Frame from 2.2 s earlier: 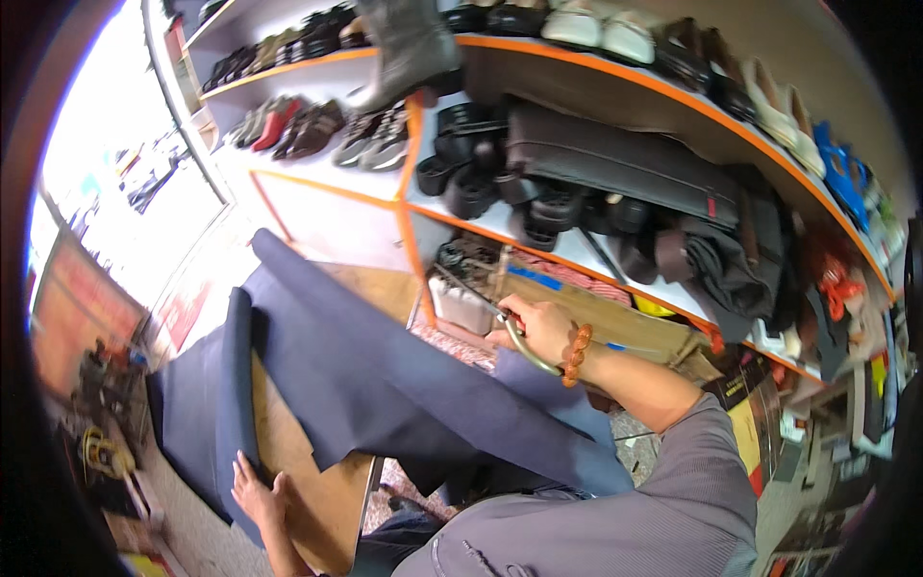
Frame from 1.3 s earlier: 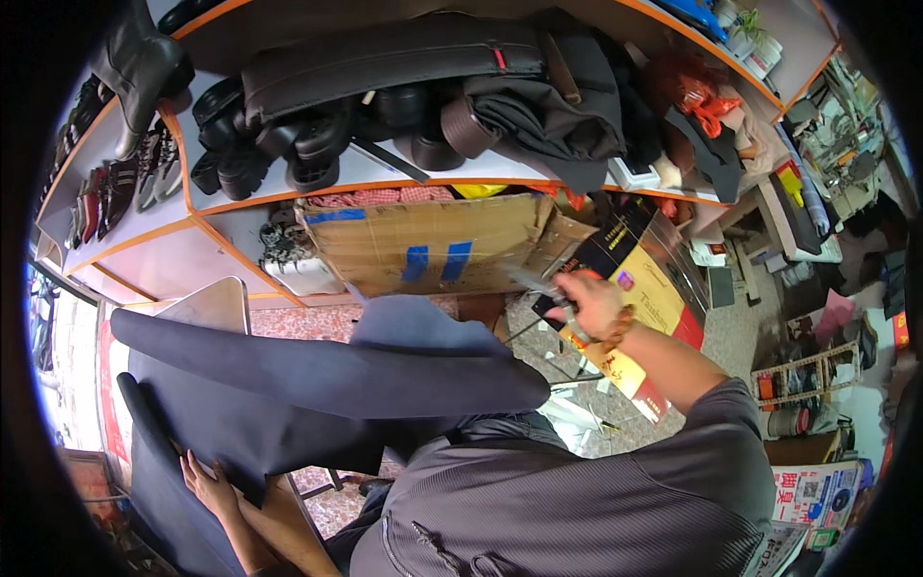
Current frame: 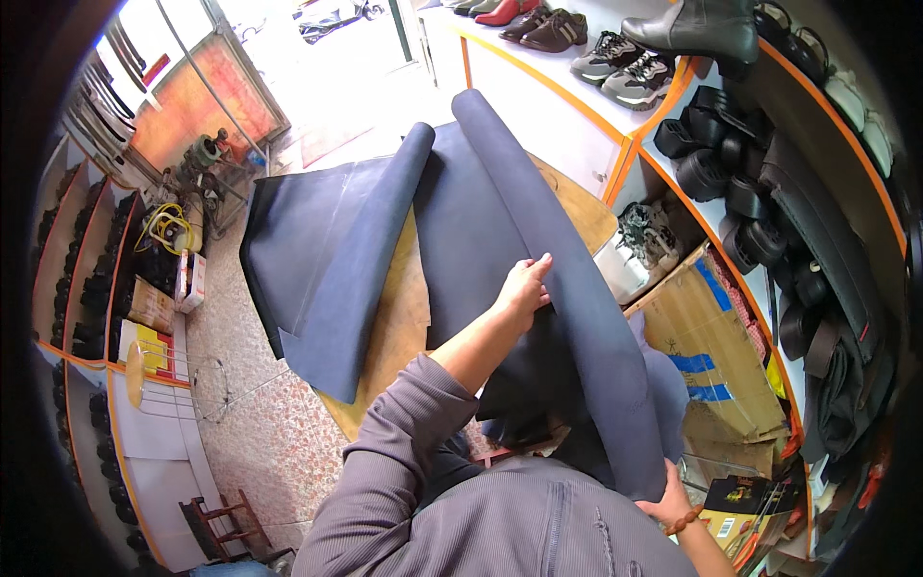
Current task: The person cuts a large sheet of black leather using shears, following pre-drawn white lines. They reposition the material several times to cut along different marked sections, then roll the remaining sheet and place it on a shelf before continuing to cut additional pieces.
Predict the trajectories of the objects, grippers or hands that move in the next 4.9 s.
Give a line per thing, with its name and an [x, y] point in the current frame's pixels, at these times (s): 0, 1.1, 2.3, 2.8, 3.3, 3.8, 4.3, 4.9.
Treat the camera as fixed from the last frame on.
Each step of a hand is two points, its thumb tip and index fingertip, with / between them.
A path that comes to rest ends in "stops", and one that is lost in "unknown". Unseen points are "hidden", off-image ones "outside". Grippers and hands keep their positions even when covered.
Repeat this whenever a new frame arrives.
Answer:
large blue-grey leather roll: [565, 274] [689, 220] [567, 116] [469, 184] [435, 220] [468, 265] [462, 251] [475, 210]
left hand: [543, 256]/[545, 266] [504, 145]/[637, 98] [119, 274]/[132, 188] [134, 334]/[148, 252] [137, 375]/[139, 288] [164, 425]/[182, 325] [166, 383]/[184, 293] [159, 371]/[175, 283]
right hand: [634, 507]/[667, 459] [699, 573]/[735, 496] unknown

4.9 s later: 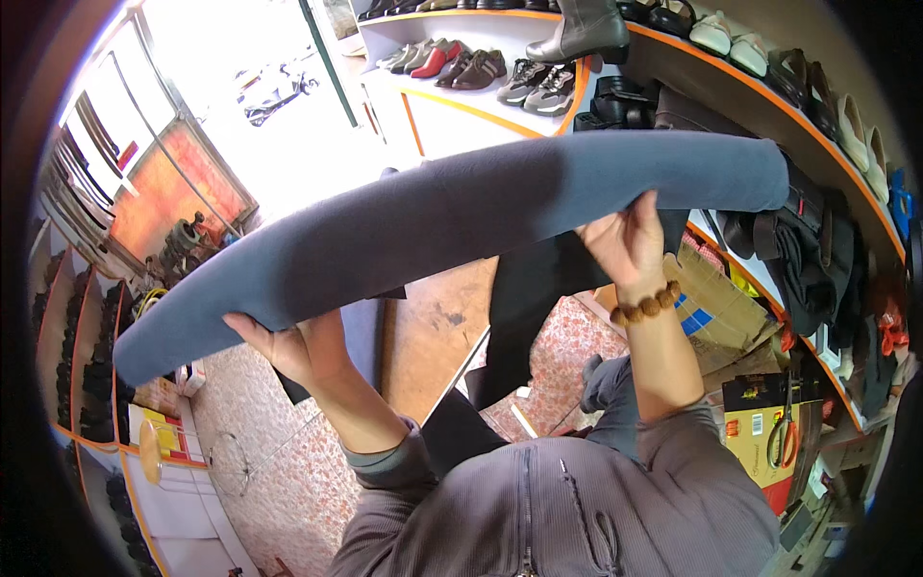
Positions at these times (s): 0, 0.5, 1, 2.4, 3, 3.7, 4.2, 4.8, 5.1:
large blue-grey leather roll: [447, 212] [464, 244] [461, 224] [566, 209] [581, 246] [700, 243] [776, 197] [794, 174] [797, 178]
left hand: [222, 327]/[242, 255] [215, 366]/[240, 289] [189, 379]/[213, 305] [212, 344]/[237, 307] [297, 303]/[336, 240] [504, 174]/[545, 136] [736, 120]/[733, 140] [761, 132]/[748, 119] [809, 272]/[830, 255]
right hand: [656, 191]/[600, 158] [662, 216]/[606, 162] [714, 196]/[649, 139] [748, 224]/[688, 156] [810, 264]/[776, 218] [870, 321]/[854, 290] [892, 320]/[883, 304] [874, 231]/[866, 238] [853, 214]/[855, 228]

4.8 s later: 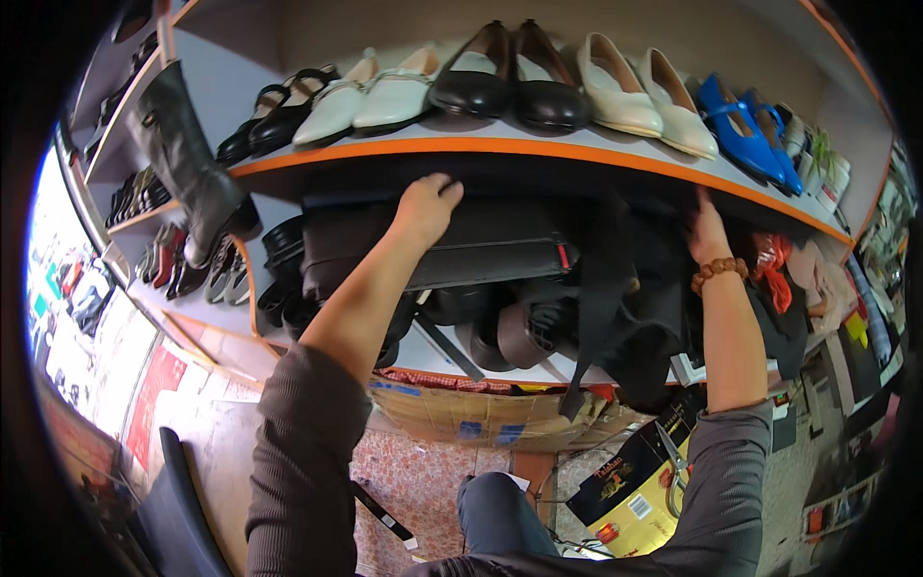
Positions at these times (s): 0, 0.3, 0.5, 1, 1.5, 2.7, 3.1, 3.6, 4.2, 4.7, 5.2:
large shears with red and grey handles: [676, 470] [676, 470] [676, 470] [676, 470] [676, 470] [676, 470] [676, 470] [676, 470] [669, 463] [342, 529] [323, 539]
large blue-grey leather roll: [555, 179] [563, 179] [591, 184] [591, 184] [591, 184] [591, 184] [591, 184] [591, 184] hidden hidden hidden
black leather sheet with white lines: [170, 522] [170, 522] [170, 522] [170, 522] [170, 522] [170, 522] [170, 522] [170, 522] [170, 522] [170, 522] [203, 565]
dark brown leather strip: hidden hidden hidden [664, 255] [645, 240] [866, 376] [865, 350] hidden hidden hidden hidden
long black bag with red tag: [440, 242] [440, 242] [440, 242] [435, 249] [419, 213] [426, 228] [435, 232] [435, 232] [435, 232] [435, 232] hidden
left hand: [463, 188]/[445, 176] [612, 345]/[638, 298] [580, 301]/[572, 251] [563, 262]/[532, 188] [509, 204]/[517, 178] [404, 313]/[411, 269] [300, 353]/[284, 320] [339, 438]/[319, 402] outside unknown
right hand: [696, 185]/[686, 193] [655, 192]/[665, 201] [597, 257]/[618, 223] [650, 247]/[640, 227] [684, 265]/[675, 247] [865, 397]/[864, 390] [866, 371]/[865, 365] [735, 464]/[740, 436] [658, 476]/[673, 447] [363, 551]/[325, 524] [328, 566]/[306, 543]

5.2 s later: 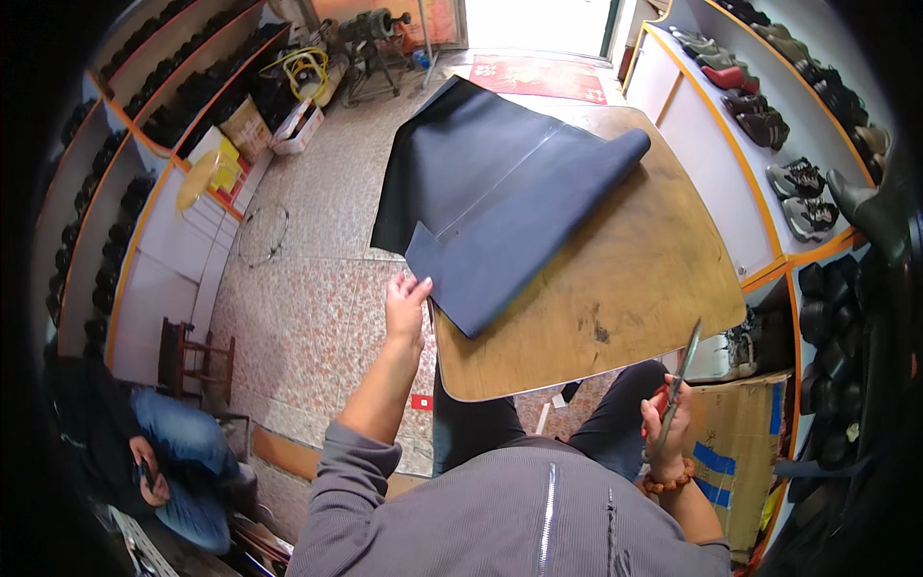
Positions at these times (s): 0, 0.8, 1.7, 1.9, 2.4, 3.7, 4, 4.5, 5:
large shears with red and grey handles: [674, 395] [706, 414] [705, 372] [716, 366] [745, 355] [665, 449] [599, 414] [546, 376] [543, 370]
black leather sheet with white lines: [490, 195] [572, 245] [557, 247] [542, 249] [534, 254] [560, 264] [554, 263] [553, 258] [543, 252]
left hand: [429, 277]/[406, 271] [636, 414]/[652, 395] [382, 316]/[400, 313] [369, 305]/[381, 297] [345, 297]/[360, 285] [412, 241]/[409, 233] [484, 342]/[481, 326] [490, 356]/[493, 345] [489, 357]/[491, 349]
right hand: [644, 406]/[665, 378] [689, 411]/[693, 400] [690, 366]/[703, 355] [694, 370]/[709, 352] [729, 363]/[742, 340] [656, 470]/[666, 445] [597, 441]/[595, 427] [551, 384]/[543, 402] [546, 378]/[540, 396]

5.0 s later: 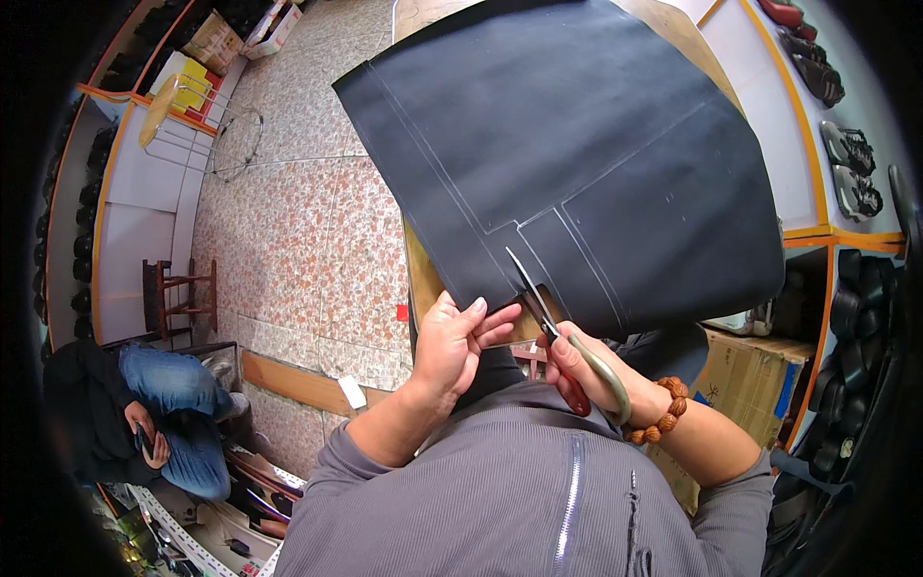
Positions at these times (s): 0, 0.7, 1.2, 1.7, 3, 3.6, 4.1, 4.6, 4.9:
large shears with red and grey handles: [551, 329] [553, 331] [555, 335] [543, 313] [543, 314] [541, 305] stops
black leather sheet with white lines: [570, 166] [567, 170] [572, 173] [561, 167] [545, 166] [542, 164] [533, 163] stops
left hand: [480, 297]/[482, 285] [481, 299]/[481, 288] [482, 299]/[476, 276] [487, 292]/[481, 259] [489, 301]/[483, 268] [479, 274]/[473, 246] stops
right hand: [554, 339]/[543, 351] [546, 350]/[552, 350] [545, 359]/[550, 354] [537, 335]/[546, 337] [532, 334]/[546, 339] [531, 323]/[544, 328] [526, 318]/[537, 326] stops

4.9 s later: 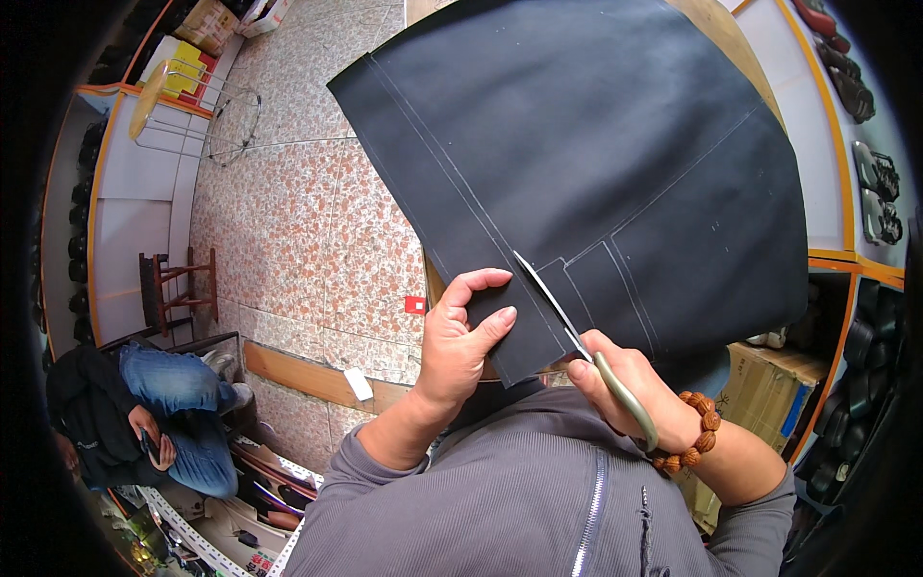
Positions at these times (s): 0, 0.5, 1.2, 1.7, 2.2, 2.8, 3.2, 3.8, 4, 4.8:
large shears with red and grey handles: [580, 346] [577, 339] [581, 348] [583, 355] [582, 358] [584, 365] [587, 369] [572, 350] [572, 351] [577, 362]
black leather sheet with white lines: [580, 182] [578, 184] [574, 186] [571, 198] [570, 201] [572, 206] [566, 208] stops
left hand: [513, 312]/[507, 279] [516, 317]/[509, 283] [520, 329]/[513, 294] [514, 325]/[505, 299] [514, 327]/[506, 301] [515, 330]/[506, 304] [502, 312]/[492, 289] [504, 320]/[494, 297] [503, 318]/[493, 295] [494, 320]/[486, 296]
right hand: [563, 366]/[572, 359] [561, 356]/[574, 358] [564, 372]/[579, 370] [570, 378]/[587, 377] [568, 376]/[584, 378] [566, 383]/[582, 382] [569, 391]/[586, 381] [553, 369]/[578, 371] [554, 370]/[578, 371] [562, 389]/[579, 379]

